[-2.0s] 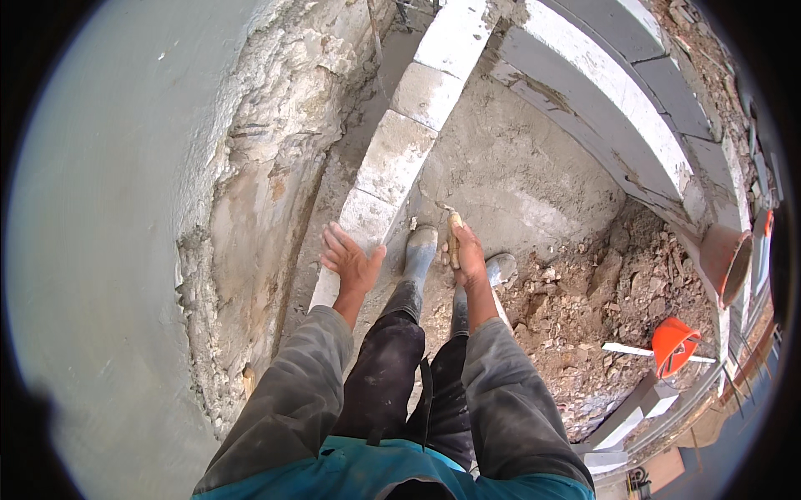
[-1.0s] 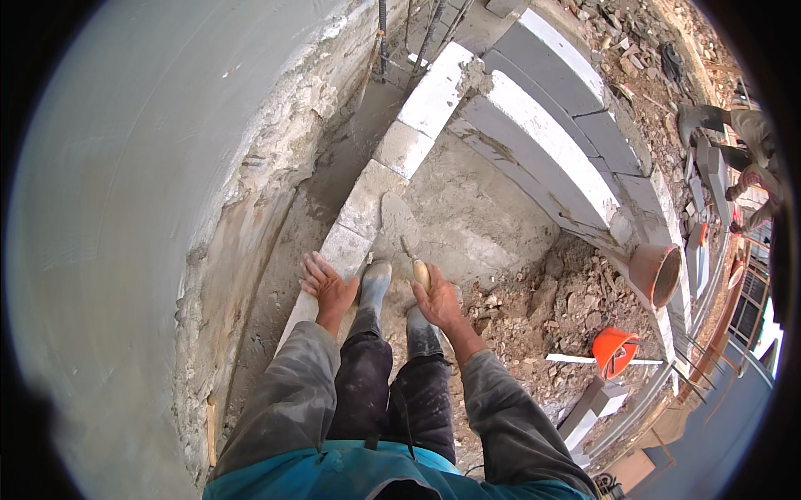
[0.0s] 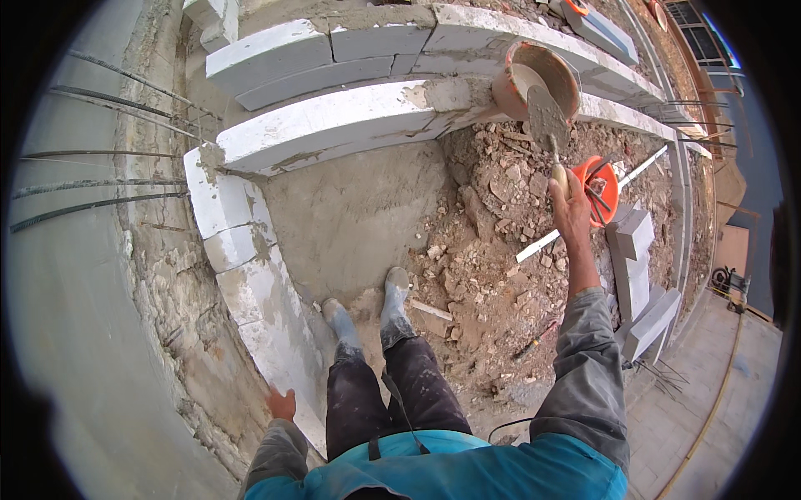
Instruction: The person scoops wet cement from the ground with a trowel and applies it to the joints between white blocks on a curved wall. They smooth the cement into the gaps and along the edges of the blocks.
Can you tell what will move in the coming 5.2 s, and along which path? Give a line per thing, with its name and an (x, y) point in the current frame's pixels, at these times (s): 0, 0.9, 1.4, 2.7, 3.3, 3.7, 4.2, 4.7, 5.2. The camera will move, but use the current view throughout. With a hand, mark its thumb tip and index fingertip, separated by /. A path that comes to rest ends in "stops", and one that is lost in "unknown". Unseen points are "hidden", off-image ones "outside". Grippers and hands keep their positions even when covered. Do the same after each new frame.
wooden-handled masonry trowel: (552, 139) (564, 103) (277, 142) (231, 171) (246, 155) (244, 186) (486, 142) (564, 111) (551, 105)
left hand: (293, 392)/(268, 383) (334, 399)/(316, 398) (370, 385)/(340, 374) (362, 392)/(335, 381) (359, 394)/(332, 382) (359, 394)/(332, 382) (360, 390)/(333, 378) (367, 390)/(339, 376) (372, 392)/(343, 379)
right hand: (553, 181)/(561, 169) (591, 124)/(582, 118) (311, 138)/(310, 132) (242, 181)/(249, 169) (246, 174)/(252, 165) (261, 211)/(267, 191) (475, 184)/(488, 165) (580, 121)/(583, 116) (557, 119)/(558, 111)

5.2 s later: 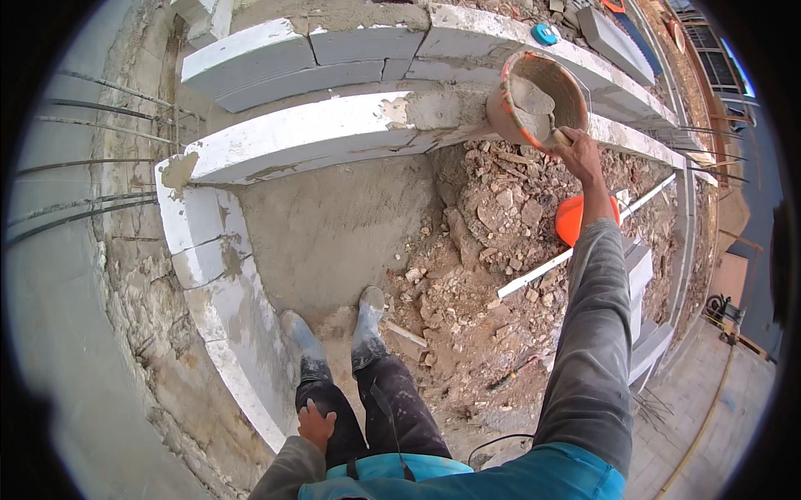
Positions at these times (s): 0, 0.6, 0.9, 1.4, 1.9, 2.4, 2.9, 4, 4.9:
wooden-handled masonry trowel: (551, 127) (415, 146) (273, 194) (216, 172) (238, 182) (366, 137) (557, 127) (347, 185) (241, 178)
left hand: (334, 415)/(307, 400) (338, 413)/(310, 398) (342, 415)/(313, 402) (333, 414)/(306, 401) (328, 418)/(302, 402) (316, 408)/(291, 390) (332, 411)/(306, 394) (357, 414)/(329, 402) (347, 416)/(319, 401)
right hand: (556, 144)/(558, 134) (416, 186)/(419, 163) (290, 220)/(287, 202) (224, 184)/(239, 178) (246, 199)/(257, 190) (365, 180)/(381, 155) (581, 140)/(582, 139) (353, 211)/(353, 195) (249, 198)/(260, 189)

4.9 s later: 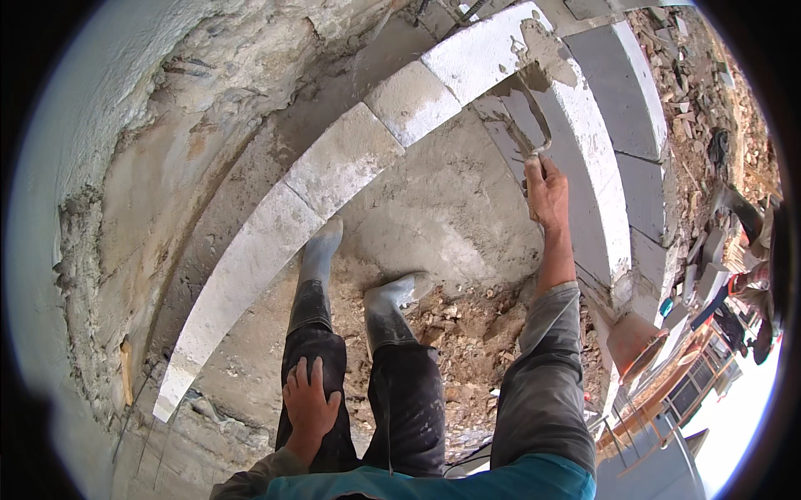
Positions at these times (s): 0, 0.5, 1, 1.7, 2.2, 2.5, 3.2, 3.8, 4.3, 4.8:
wooden-handled masonry trowel: (542, 136) (508, 121) (557, 132) (500, 148) (511, 123) (622, 285) (625, 352) (629, 370) (488, 156) (494, 134)
left hand: (334, 397)/(316, 360) (327, 396)/(311, 356) (329, 389)/(313, 353) (323, 395)/(310, 355) (329, 394)/(315, 355) (324, 382)/(313, 346) (310, 371)/(304, 335) (317, 374)/(309, 338) (331, 393)/(317, 353) (335, 396)/(316, 354)
right hand: (528, 158)/(528, 159) (499, 138)/(501, 146) (544, 156)/(541, 155) (490, 163)/(496, 163) (504, 136)/(505, 142) (601, 289)/(603, 287) (623, 366)/(621, 363) (615, 369)/(615, 368) (480, 176)/(479, 177) (484, 152)/(491, 152)

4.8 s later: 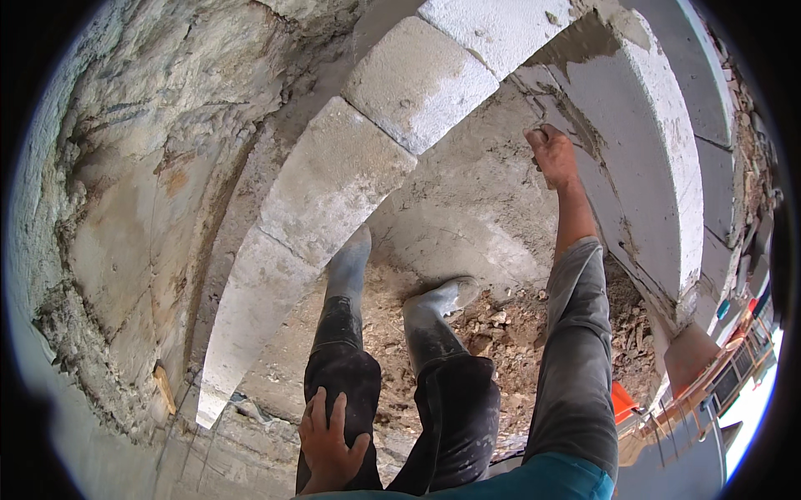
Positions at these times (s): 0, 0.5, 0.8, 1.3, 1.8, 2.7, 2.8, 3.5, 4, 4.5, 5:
wooden-handled masonry trowel: (538, 112) (566, 95) (622, 107) (628, 70) (640, 108) (522, 110) (494, 113) (392, 236) (441, 288) (472, 304) (460, 296)
left hand: (363, 439)/(340, 399) (360, 431)/(341, 392) (354, 425)/(337, 388) (343, 416)/(327, 380) (334, 413)/(318, 377) (322, 406)/(310, 369) (321, 406)/(310, 370) (314, 408)/(304, 371) (313, 407)/(303, 369) (318, 410)/(310, 372) (322, 409)/(313, 372)
right hand: (529, 135)/(537, 135) (559, 127)/(565, 128) (609, 142)/(609, 150) (640, 90)/(622, 111) (643, 114)/(619, 125) (531, 154)/(491, 151) (511, 158)/(472, 158) (393, 261)/(385, 254) (419, 312)/(423, 303) (452, 328)/(459, 321) (440, 319)/(445, 310)

